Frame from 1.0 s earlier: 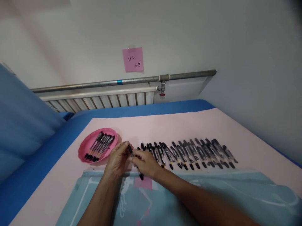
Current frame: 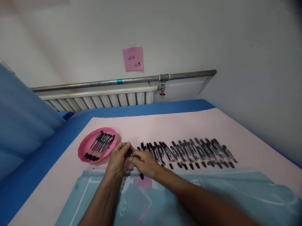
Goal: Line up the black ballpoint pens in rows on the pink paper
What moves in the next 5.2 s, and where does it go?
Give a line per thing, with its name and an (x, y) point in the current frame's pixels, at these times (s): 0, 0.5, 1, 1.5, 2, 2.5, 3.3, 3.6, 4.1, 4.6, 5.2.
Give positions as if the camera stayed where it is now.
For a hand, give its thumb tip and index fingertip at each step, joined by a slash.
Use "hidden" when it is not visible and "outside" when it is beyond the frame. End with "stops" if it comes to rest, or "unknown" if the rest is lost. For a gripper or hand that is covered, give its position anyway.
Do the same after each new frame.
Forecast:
black ballpoint pen: (136, 163) (136, 163) (136, 162) (136, 162) (136, 162) (136, 162) (143, 147) (143, 147) (136, 161) (136, 161) (137, 158)
black pen cap: (139, 149) (139, 149) (139, 149) (139, 149) (139, 149) (139, 149) (139, 150) (131, 152) (120, 140) (120, 140) (131, 143)
left hand: (132, 143)/(130, 146) (130, 143)/(129, 146) (131, 143)/(131, 146) (131, 143)/(131, 144) (130, 142)/(131, 143) (131, 143)/(132, 143) (139, 154)/(142, 153) (134, 153)/(134, 151) (123, 141)/(120, 141) (124, 141)/(121, 141) (136, 146)/(134, 148)
right hand: (131, 158)/(134, 163) (132, 159)/(134, 163) (132, 158)/(134, 162) (131, 158)/(134, 163) (132, 158)/(135, 162) (132, 158)/(135, 162) (140, 143)/(142, 148) (139, 144)/(142, 149) (132, 160)/(137, 163) (132, 161)/(137, 164) (132, 157)/(137, 153)

